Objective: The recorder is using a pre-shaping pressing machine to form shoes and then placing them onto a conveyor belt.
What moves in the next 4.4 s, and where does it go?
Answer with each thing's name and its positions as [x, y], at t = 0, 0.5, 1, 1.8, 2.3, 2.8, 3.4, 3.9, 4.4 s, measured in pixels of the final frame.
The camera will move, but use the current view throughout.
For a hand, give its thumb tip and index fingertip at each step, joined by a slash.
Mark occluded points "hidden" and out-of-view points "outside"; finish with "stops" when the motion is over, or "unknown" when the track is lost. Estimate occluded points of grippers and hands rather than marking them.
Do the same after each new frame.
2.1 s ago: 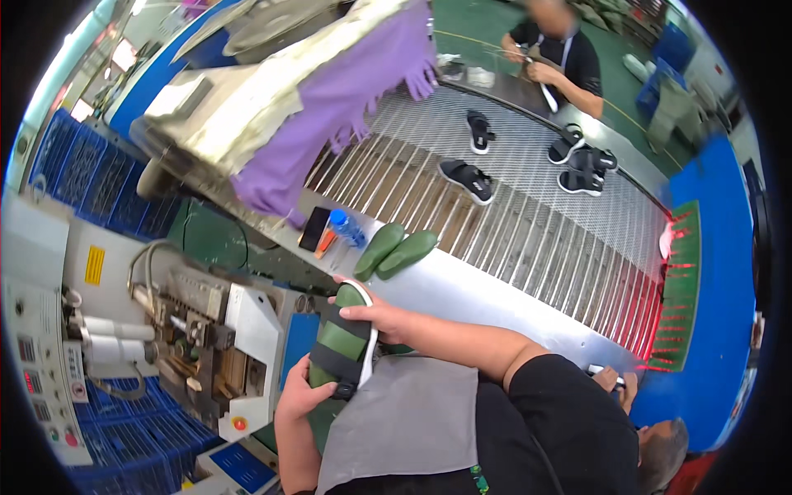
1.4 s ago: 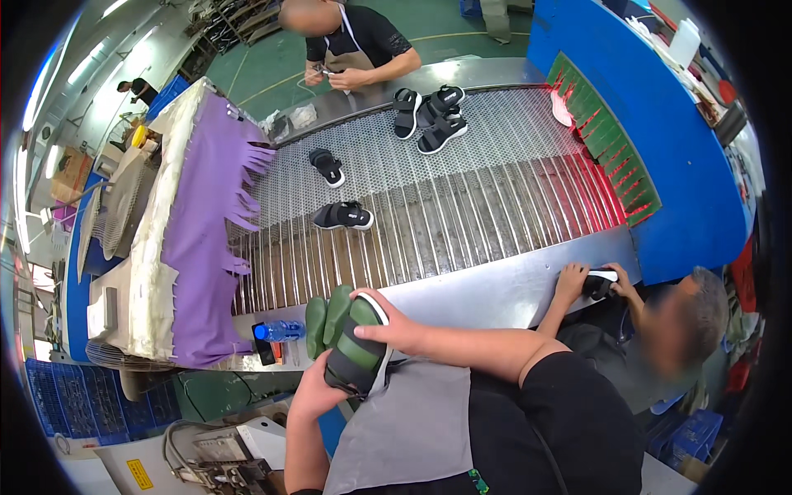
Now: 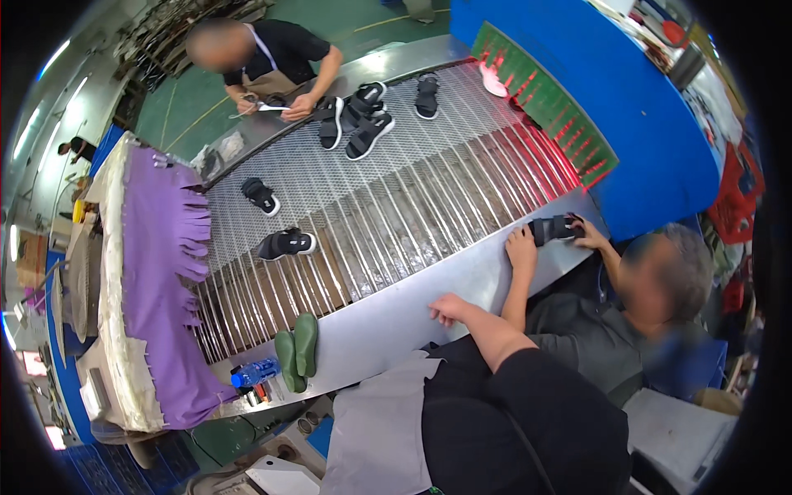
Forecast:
green shoe last: hidden hidden hidden [336, 417] [347, 409] [357, 366] [355, 335] [350, 335] [361, 341]
black sandal with white sole: [556, 229] [556, 229] [556, 229] [362, 330] [372, 353] [362, 356] [351, 334] [346, 337] [363, 349]
left hand: [305, 403]/[316, 412] [299, 474]/[311, 472] [335, 491]/[326, 479] [362, 436]/[341, 431] [365, 424]/[351, 410] [369, 382]/[350, 365] [377, 346]/[390, 347] [369, 441]/[373, 440] [397, 480]/[394, 479]
right hand: [433, 305]/[436, 317] [430, 304]/[433, 318] [435, 264]/[434, 259] [372, 318]/[379, 313] [394, 311]/[394, 303] [381, 320]/[390, 309] [391, 345]/[392, 311] [386, 335]/[381, 308] [398, 329]/[393, 310]

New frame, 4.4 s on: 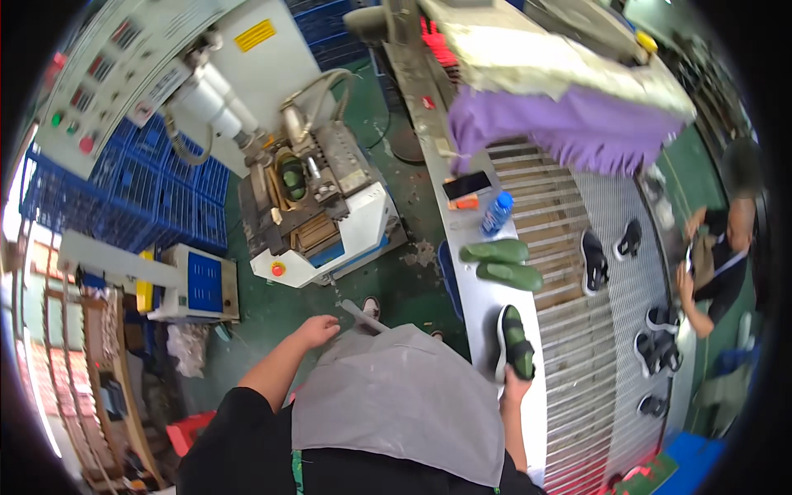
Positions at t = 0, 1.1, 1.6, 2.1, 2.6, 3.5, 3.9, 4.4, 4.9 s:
green shoe last: [517, 343] [392, 360] [273, 201] [277, 168] [283, 175] [272, 169] hidden hidden hidden
black sandal with white sole: [512, 345] [406, 371] [279, 211] [274, 175] [283, 178] [272, 172] hidden hidden hidden
black sandal with white sole: [292, 178] [296, 177] [256, 227] [243, 368] [240, 363] [274, 317] [388, 292] [546, 350] [562, 362]
green shoe last: [292, 174] [298, 176] [258, 232] [243, 374] [241, 371] [280, 324] [376, 280] [516, 321] [506, 311]
left hand: [335, 329]/[333, 322] [307, 183]/[292, 190] [258, 243]/[268, 242] [245, 380]/[254, 377] [243, 378]/[254, 376] [280, 319]/[288, 320] [348, 311]/[359, 294] [450, 330]/[467, 294] [465, 315]/[482, 292]
right hand: [506, 368]/[521, 363] [379, 418]/[401, 407] [312, 230]/[319, 230] [288, 182]/[306, 182] [294, 191]/[310, 176] [379, 302]/[381, 289] [433, 294]/[443, 265] [547, 331]/[553, 308] [557, 344]/[561, 335]

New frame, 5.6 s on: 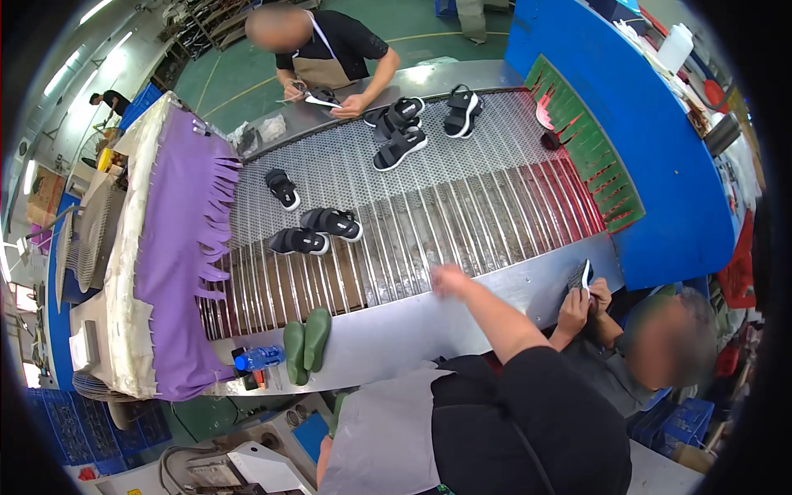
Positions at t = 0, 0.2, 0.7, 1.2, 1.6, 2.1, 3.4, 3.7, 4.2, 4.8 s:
black sandal with white sole: [459, 111] [442, 113] stops
green shoe last: [339, 412] [340, 401] [346, 374] [346, 375] [345, 374] [346, 374] [347, 375] stops
left hand: [346, 436]/[336, 436] [341, 427]/[331, 427] [345, 394]/[335, 388] [341, 403]/[330, 397] [344, 395]/[333, 388] [345, 396]/[334, 389] [344, 397]/[334, 391] [339, 410]/[335, 392] [347, 395]/[340, 383] [349, 402]/[337, 395]
right hand: [436, 271]/[437, 277] [445, 322]/[446, 334] [447, 322]/[451, 337] [446, 322]/[450, 338] [449, 322]/[452, 339] [449, 321]/[452, 338] [450, 321]/[453, 337] [449, 320]/[453, 337] [451, 321]/[453, 336] [454, 306]/[459, 313]

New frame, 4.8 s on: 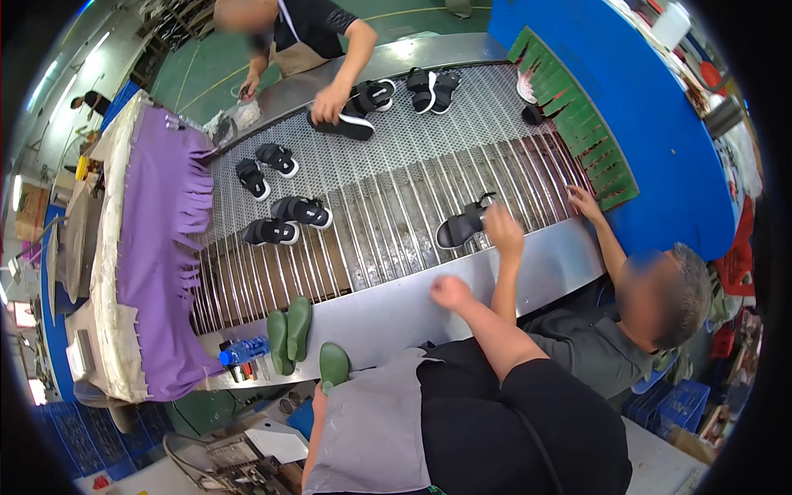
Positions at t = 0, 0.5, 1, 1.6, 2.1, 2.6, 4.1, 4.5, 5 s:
green shoe last: [333, 366] [322, 382] [313, 389] [325, 350] [333, 368] [344, 338] [331, 372] outside [266, 478]
black sandal with white sole: [465, 224] [419, 213] [330, 314] [332, 313] [339, 333] [344, 336] [335, 373] outside [271, 478]
left hand: [334, 388]/[323, 381] [335, 405]/[315, 395] [325, 415]/[303, 404] [330, 375]/[313, 358] [337, 389]/[325, 374] [347, 367]/[322, 354] [297, 442]/[297, 427] outside/[267, 486] [270, 494]/outside
right hand: [434, 291]/[440, 298] [415, 239]/[420, 236] [365, 337]/[353, 331] [380, 336]/[370, 319] [343, 350]/[344, 334] [346, 312]/[353, 300] [366, 393]/[352, 369] outside/[290, 486] outside/[281, 480]

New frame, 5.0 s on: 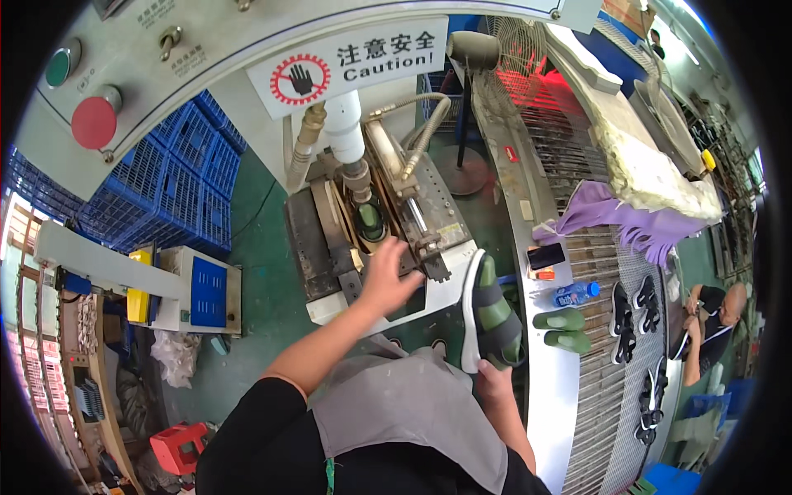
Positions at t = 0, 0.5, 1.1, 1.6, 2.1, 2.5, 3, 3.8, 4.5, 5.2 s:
green shoe last: [368, 218] [366, 210] [358, 227] [276, 376] [297, 443] [302, 435] [305, 433] [305, 430] [300, 376] [328, 374]
black sandal with white sole: [369, 222] [369, 213] [367, 224] [282, 371] [302, 436] [307, 428] [310, 427] [310, 424] [308, 373] [335, 375]
green shoe last: [496, 314] [514, 396] [474, 321] [369, 219] [363, 208] [360, 210] [360, 199] [357, 206] stops
black sandal with white sole: [489, 317] [505, 397] [468, 332] [369, 226] [364, 212] [362, 214] [362, 202] [359, 210] stops
left hand: [415, 272]/[404, 244] [378, 218]/[361, 223] [354, 225]/[357, 236] [280, 354]/[291, 356] [268, 393]/[279, 395] [291, 427]/[303, 428] [290, 418]/[301, 418] [303, 425]/[314, 425] [305, 372]/[317, 370] [310, 374]/[316, 376]
right hand: [478, 369]/[485, 331] [475, 431]/[496, 413] [467, 372]/[478, 350] [374, 240]/[383, 245] [366, 222]/[381, 219] [369, 232]/[381, 213] [369, 232]/[373, 214] [370, 236]/[376, 211] [422, 338]/[423, 324] [469, 404]/[472, 396]

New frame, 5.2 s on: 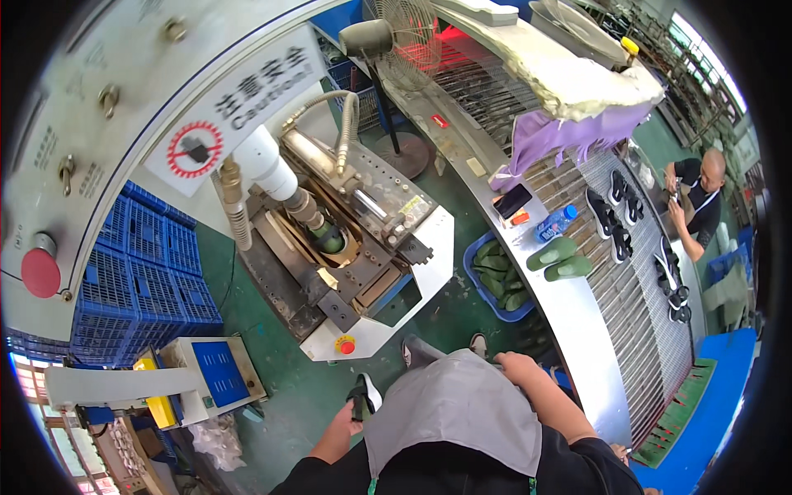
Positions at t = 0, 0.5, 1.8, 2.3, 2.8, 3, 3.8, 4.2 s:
green shoe last: [359, 397] [425, 369] [602, 311] [538, 322] [605, 294] [647, 290] [578, 338] [579, 341]
black sandal with white sole: [365, 396] [431, 370] [588, 316] [665, 293] [676, 283] stops
left hand: [342, 405]/[349, 404] [422, 377]/[420, 375] [587, 323]/[591, 299] [527, 335]/[521, 319] [591, 319]/[593, 293] [621, 328]/[638, 303] [710, 351]/[712, 344] [679, 351]/[679, 343]
right hand: [501, 370]/[501, 362] [530, 345]/[522, 331] [626, 314]/[619, 307] [676, 320]/[669, 319] [610, 313]/[595, 310] [638, 305]/[637, 292] [574, 364]/[578, 358] [575, 366]/[580, 359]

